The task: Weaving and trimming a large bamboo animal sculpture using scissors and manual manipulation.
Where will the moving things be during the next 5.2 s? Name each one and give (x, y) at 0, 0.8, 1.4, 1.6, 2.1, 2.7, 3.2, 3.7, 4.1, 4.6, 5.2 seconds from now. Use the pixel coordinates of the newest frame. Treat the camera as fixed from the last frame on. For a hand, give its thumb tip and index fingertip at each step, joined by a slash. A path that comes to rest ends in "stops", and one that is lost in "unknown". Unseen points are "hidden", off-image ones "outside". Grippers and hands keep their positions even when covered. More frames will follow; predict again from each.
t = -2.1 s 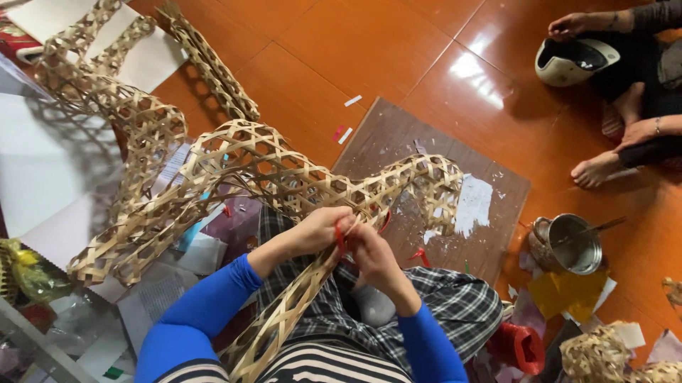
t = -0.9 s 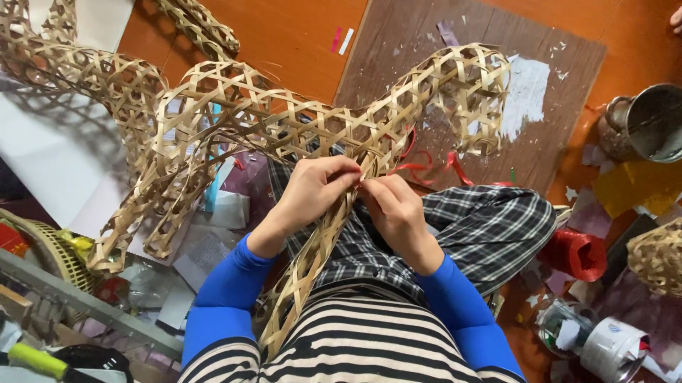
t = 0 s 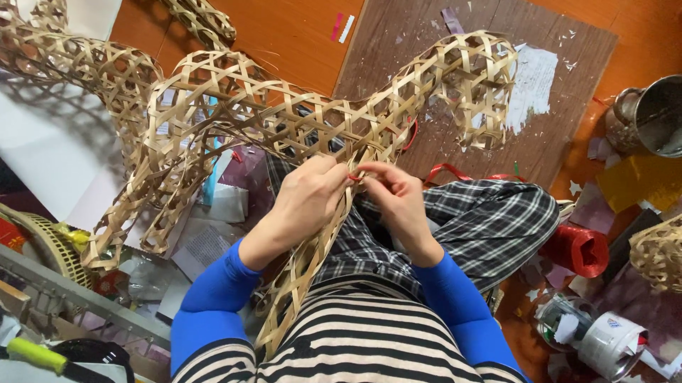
red-handled scissors: (410, 134) (402, 139) (504, 165) (509, 209) (479, 199) (410, 221) (381, 226) (406, 162) (436, 147) (515, 147) (515, 147)
red plastic ribbon: (355, 177) (377, 186) (394, 146) (403, 122) (410, 137) (402, 139) (415, 173) (398, 189) (416, 185) (407, 189) (464, 165)
left hand: (351, 180)/(341, 183) (358, 185)/(360, 180) (359, 166)/(358, 163) (359, 162)/(358, 161) (361, 163)/(359, 161) (361, 159)/(363, 155) (377, 190)/(383, 194) (376, 192)/(383, 188) (379, 190)/(386, 188) (390, 193)/(393, 190) (376, 116)/(372, 87)
right hand: (365, 179)/(362, 163) (397, 129)/(400, 118) (500, 160)/(497, 159) (502, 199)/(506, 188) (457, 206)/(473, 201) (402, 238)/(416, 213) (364, 245)/(368, 224) (406, 178)/(406, 169) (467, 147)/(470, 145) (390, 209)/(401, 172) (430, 145)/(432, 148)

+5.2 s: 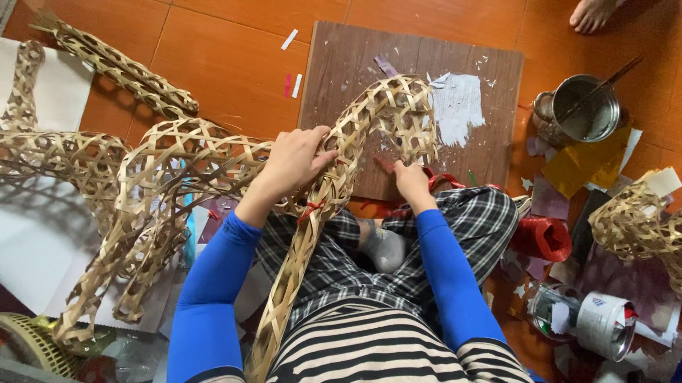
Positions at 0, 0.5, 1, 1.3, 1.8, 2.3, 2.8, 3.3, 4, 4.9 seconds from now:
woven bamboo animal sculpture: (266, 162) (254, 114) (321, 78) (376, 47) (366, 54) (359, 50) (353, 50) (359, 56) (363, 62) (363, 71)
red plastic ribbon: (432, 183) (407, 182) (408, 209) (406, 209) (438, 175) (432, 175) (416, 196) (413, 124) (454, 132) (420, 113)
left hand: (335, 153)/(327, 129) (327, 85)/(319, 55) unknown
right hand: (397, 170)/(400, 173) (440, 159)/(433, 161) (445, 179)/(439, 181) (439, 183)/(440, 177) (402, 155)/(405, 146) (389, 155)/(392, 147) (400, 160)/(405, 139) (414, 46)/(402, 50) (439, 43)/(410, 17) (435, 45)/(428, 13)

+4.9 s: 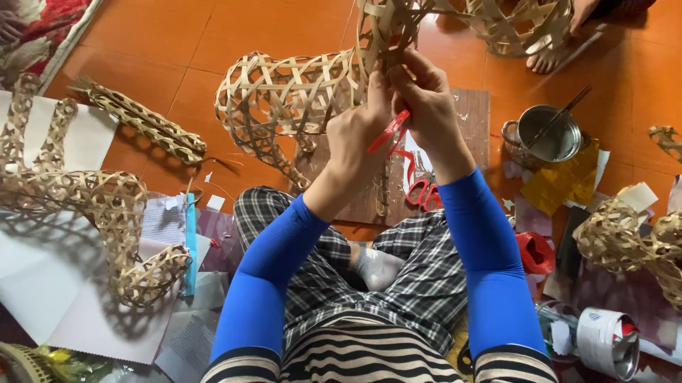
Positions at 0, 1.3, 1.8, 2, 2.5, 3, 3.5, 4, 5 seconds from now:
woven bamboo animal sculpture: (336, 83) (344, 80) (344, 78) (345, 78) (339, 84) (352, 70) (344, 69) (339, 72) (353, 69)
red plastic ribbon: (392, 130) (419, 79) (416, 132) (405, 137) (400, 151) (403, 156) (411, 107) (386, 156) (383, 156)
left hand: (388, 95)/(370, 67) (393, 83)/(392, 69) (383, 91)/(383, 71) (380, 97)/(379, 77) (377, 73)/(378, 67) (417, 83)/(418, 77) (409, 85)/(403, 82) (398, 92)/(391, 92) (388, 97)/(386, 85)
right hand: (395, 73)/(387, 51) (447, 81)/(450, 80) (400, 62)/(387, 60) (392, 56)/(383, 55) (392, 71)/(389, 62) (409, 74)/(408, 55) (417, 125)/(406, 112) (398, 101)/(400, 93) (431, 68)/(431, 72)

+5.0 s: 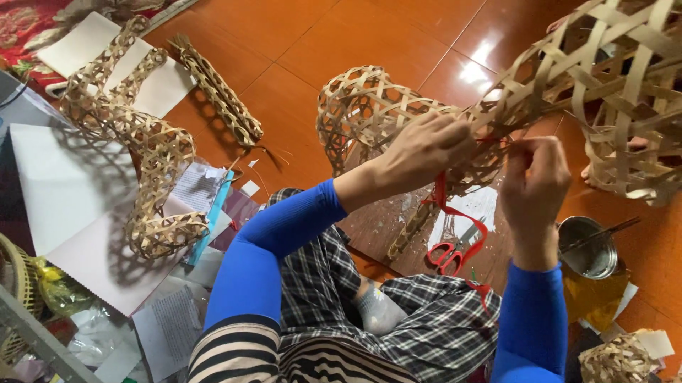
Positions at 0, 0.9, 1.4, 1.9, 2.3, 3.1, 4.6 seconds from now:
woven bamboo animal sculpture: (453, 119) (465, 121) (471, 119) (466, 118) (465, 119) (463, 120) (470, 136)
red plastic ribbon: (445, 202) (471, 204) (478, 212) (535, 204) (553, 191) (480, 224) (450, 217)
left hand: (473, 154)/(477, 143) (501, 156)/(505, 153) (504, 158)/(507, 146) (500, 164)/(507, 152) (510, 166)/(513, 157) (500, 148)/(533, 125) (485, 179)/(465, 169)
right hand: (522, 146)/(521, 149) (511, 153)/(525, 155) (506, 160)/(509, 160) (532, 170)/(534, 166) (512, 167)/(524, 145) (502, 149)/(507, 142) (443, 203)/(441, 209)

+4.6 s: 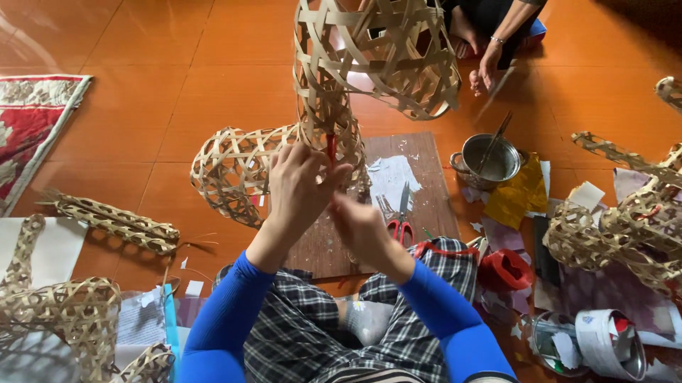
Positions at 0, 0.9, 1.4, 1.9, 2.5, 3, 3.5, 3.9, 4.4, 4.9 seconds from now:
red-handled scissors: (402, 220) (401, 215) (400, 214) (401, 217) (424, 200) (365, 179) (358, 173) (411, 199) (408, 203) (388, 230)
red plastic ribbon: (339, 213) (357, 225) (357, 225) (357, 225) (357, 225) (357, 225) (357, 225) (357, 225) (357, 225) (357, 179)
left hand: (345, 163)/(326, 165) (321, 176)/(323, 178) (320, 179)/(324, 174) (319, 180)/(323, 175) (322, 175)/(323, 176) (323, 180)/(325, 182) (323, 179)/(324, 178) (326, 176)/(324, 174) (333, 185)/(334, 187) (341, 191)/(341, 197)
right hand: (327, 205)/(330, 210) (387, 233)/(398, 221) (391, 234)/(402, 212) (392, 227)/(405, 211) (421, 215)/(413, 205) (389, 208)/(359, 193) (393, 198)/(369, 196) (408, 196)/(403, 193) (405, 209)/(411, 200) (351, 189)/(349, 180)

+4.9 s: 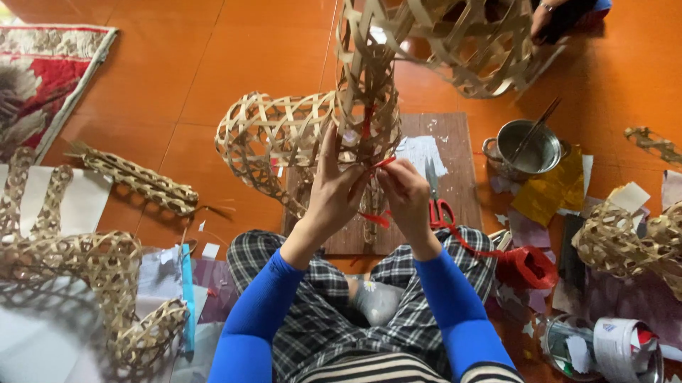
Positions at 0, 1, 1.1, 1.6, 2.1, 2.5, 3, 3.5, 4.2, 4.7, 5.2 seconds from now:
woven bamboo animal sculpture: (336, 119) (335, 120) (335, 117) (334, 113) (332, 116) (332, 113) (329, 109) (336, 107) (345, 109) (340, 106) (332, 107)
red plastic ribbon: (386, 163) (398, 169) (399, 148) (365, 124) (362, 131) (361, 128) (360, 127) (370, 121) (372, 118) (370, 173) (357, 178)
left hand: (367, 174)/(366, 181) (355, 160)/(356, 144) (350, 155)/(353, 132) (351, 143)/(355, 130) (360, 135)/(353, 133) (344, 132)/(343, 138) (337, 128)/(330, 116) (345, 137)/(345, 134) (376, 150)/(380, 147) (376, 142)/(374, 138) (373, 144)/(368, 138)
right hand: (377, 173)/(376, 163) (403, 165)/(404, 163) (409, 153)/(409, 152) (369, 130)/(373, 129) (361, 145)/(358, 126) (357, 138)/(355, 121) (365, 140)/(359, 127) (378, 122)/(374, 118) (384, 129)/(371, 112) (388, 151)/(374, 130) (377, 146)/(376, 148)

